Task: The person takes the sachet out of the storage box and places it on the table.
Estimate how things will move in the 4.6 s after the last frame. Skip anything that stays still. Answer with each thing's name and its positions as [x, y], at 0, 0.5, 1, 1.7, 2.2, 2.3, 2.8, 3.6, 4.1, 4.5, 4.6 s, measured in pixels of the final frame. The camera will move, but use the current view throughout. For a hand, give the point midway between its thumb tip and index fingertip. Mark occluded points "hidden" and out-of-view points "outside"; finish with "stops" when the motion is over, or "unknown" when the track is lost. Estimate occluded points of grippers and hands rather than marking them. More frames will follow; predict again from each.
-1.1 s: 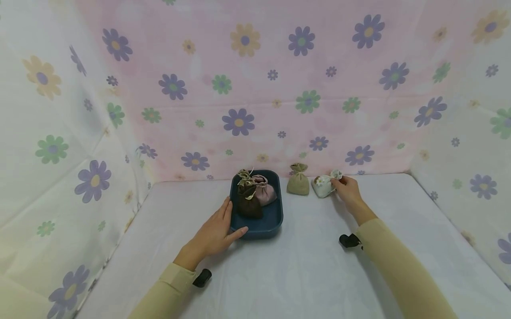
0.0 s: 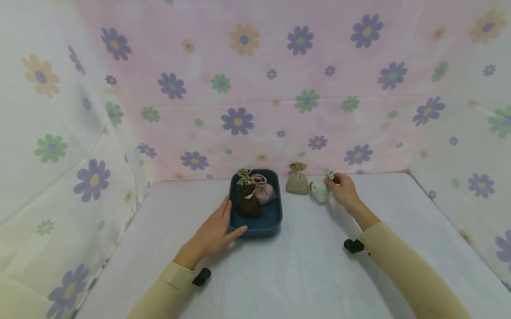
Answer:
white patterned drawstring sachet: [319, 190] [318, 192] [304, 193] [277, 198] [270, 203] [270, 204] [268, 209] stops
right hand: [321, 180] [319, 182] [304, 184] [275, 186] [269, 192] [268, 193] [267, 199] [279, 199] [294, 195] [304, 187] [305, 184]

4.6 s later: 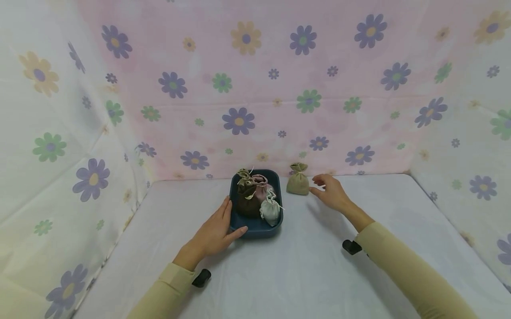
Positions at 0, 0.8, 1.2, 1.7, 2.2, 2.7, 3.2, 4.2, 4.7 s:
beige drawstring sachet: [298, 183] [298, 183] [298, 181] [297, 185] [296, 187] [299, 189] [298, 196] [286, 203] [272, 205]
right hand: [306, 184] [302, 175] [296, 173] [294, 176] [295, 181] [297, 183] [295, 188] [286, 190] [273, 192]

